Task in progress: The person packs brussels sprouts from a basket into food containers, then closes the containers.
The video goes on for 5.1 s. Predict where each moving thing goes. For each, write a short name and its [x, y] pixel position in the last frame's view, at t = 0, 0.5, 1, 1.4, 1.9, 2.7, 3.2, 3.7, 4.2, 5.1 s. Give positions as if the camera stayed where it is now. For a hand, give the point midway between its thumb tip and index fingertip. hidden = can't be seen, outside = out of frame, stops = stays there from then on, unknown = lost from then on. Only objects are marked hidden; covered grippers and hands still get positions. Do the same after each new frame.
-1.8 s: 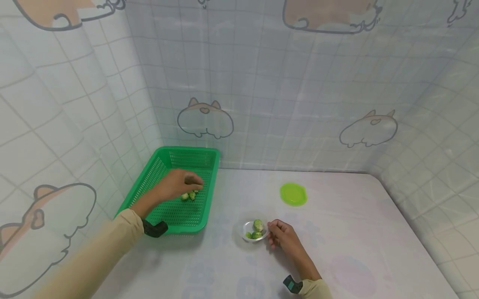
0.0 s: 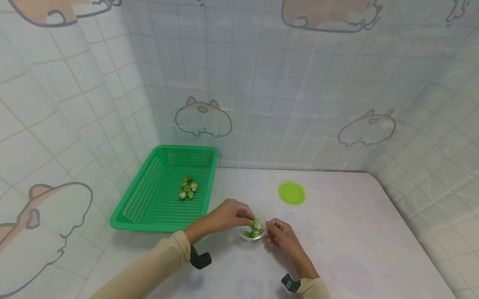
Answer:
small green brussels sprout: [253, 224] [259, 228] stops
left hand: [247, 224] [254, 228] [257, 234] [257, 234] [253, 226] [228, 198] [207, 184] [191, 179] [181, 176] [177, 181]

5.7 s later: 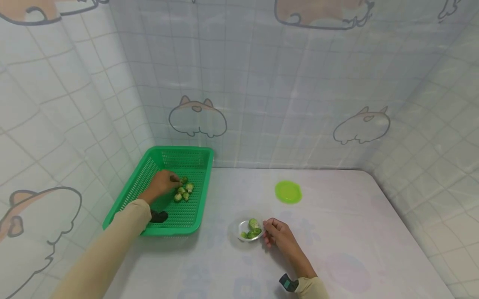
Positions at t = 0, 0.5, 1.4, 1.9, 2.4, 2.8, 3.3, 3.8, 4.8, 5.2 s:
green brussels sprout: [180, 184] [177, 181] [184, 178] [210, 183] [232, 197] [245, 208] [254, 216] [256, 220] stops
left hand: [172, 184] [168, 181] [176, 178] [202, 183] [226, 198] [240, 210] [249, 218] [251, 221] [253, 225] [253, 224]

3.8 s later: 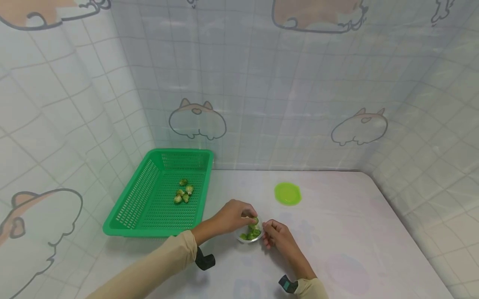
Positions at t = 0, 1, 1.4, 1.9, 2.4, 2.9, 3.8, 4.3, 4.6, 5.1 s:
left hand: [251, 223] [253, 226] [253, 226] [251, 218] [237, 200] [212, 184] [179, 183] [170, 187] [169, 189] [169, 199]

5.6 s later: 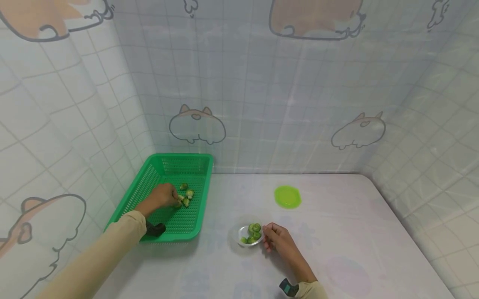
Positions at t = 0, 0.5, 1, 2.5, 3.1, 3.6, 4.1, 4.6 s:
pale green brussels sprout: [178, 203] [178, 203] [179, 200] [206, 196] [224, 209] [239, 221] [247, 231] [249, 238]
left hand: [167, 206] [169, 205] [171, 201] [199, 196] [218, 211] [233, 224] [241, 234] [245, 242]

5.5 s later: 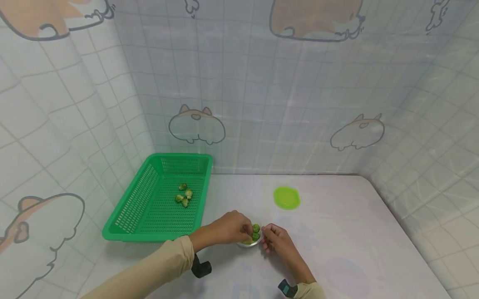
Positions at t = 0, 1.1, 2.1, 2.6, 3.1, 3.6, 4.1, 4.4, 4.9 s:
brussels sprout with pale stem: [179, 199] [179, 199] [179, 199] [179, 199] [179, 199] [179, 198] [178, 195] [178, 192] [181, 188]
left hand: [244, 242] [218, 202] [182, 183] [172, 187] [171, 193] [173, 199] [171, 197] [172, 194] [174, 189]

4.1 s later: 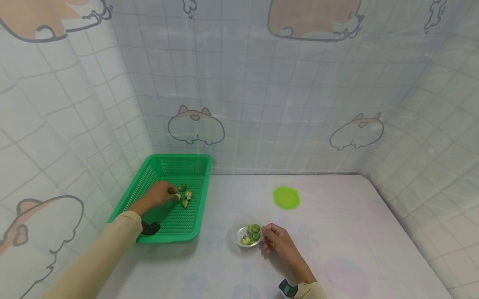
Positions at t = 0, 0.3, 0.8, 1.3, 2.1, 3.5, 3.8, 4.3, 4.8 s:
brussels sprout with pale stem: [177, 196] [178, 193] [181, 188] [195, 187] [227, 213] [244, 231] [240, 233] stops
left hand: [171, 197] [171, 195] [173, 189] [188, 189] [220, 214] [242, 234] [240, 231] [232, 221] [220, 210]

